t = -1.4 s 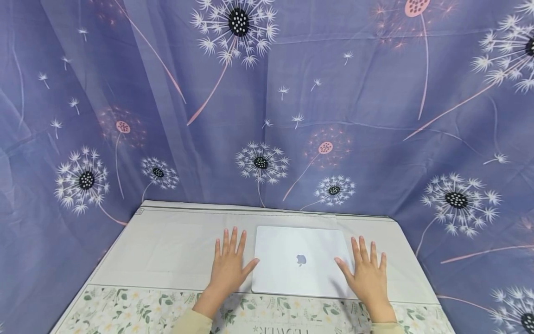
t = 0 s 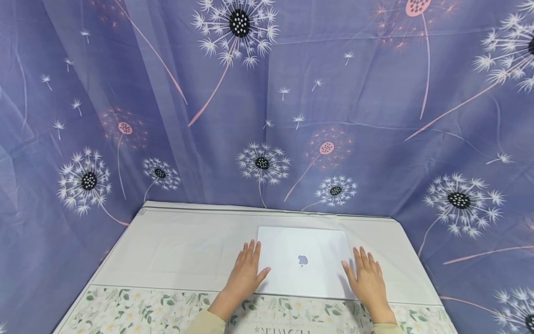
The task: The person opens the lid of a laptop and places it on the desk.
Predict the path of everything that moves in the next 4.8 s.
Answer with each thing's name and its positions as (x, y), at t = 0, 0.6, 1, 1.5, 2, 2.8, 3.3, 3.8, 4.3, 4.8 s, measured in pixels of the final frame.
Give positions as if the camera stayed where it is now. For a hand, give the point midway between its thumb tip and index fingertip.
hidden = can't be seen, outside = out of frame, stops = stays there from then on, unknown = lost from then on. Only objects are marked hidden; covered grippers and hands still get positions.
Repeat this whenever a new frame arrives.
silver laptop: (303, 261) (303, 261) (303, 261) (303, 261) (301, 261) (288, 261) (281, 261) (272, 261) (265, 260) (265, 261)
left hand: (267, 256) (265, 261) (263, 264) stops
right hand: (353, 256) (354, 263) (353, 268) (351, 269) (348, 268) (336, 267) (328, 267) (317, 265) (310, 267) (309, 268)

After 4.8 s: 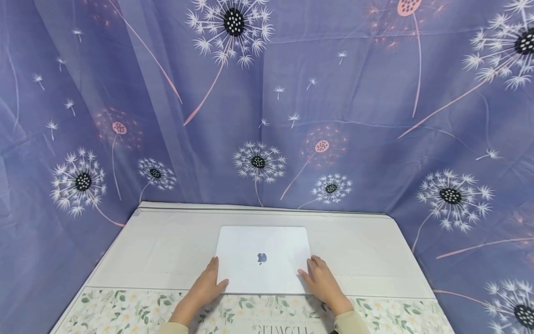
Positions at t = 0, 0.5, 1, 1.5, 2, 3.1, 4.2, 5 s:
right hand: (305, 266) (282, 274) (268, 283) (268, 285) (267, 285) (268, 282) (271, 262) (269, 223)

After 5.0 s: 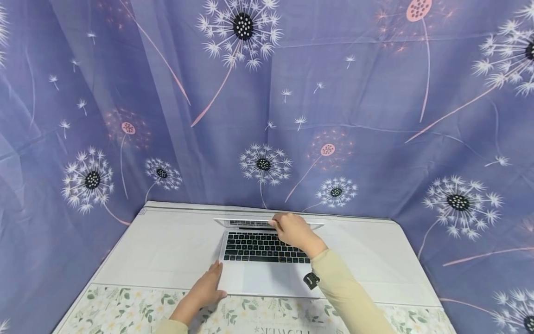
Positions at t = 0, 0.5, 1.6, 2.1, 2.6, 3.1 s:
silver laptop: (267, 253) (266, 251) (268, 241) stops
right hand: (273, 225) (274, 214) (273, 192) (273, 188) unknown

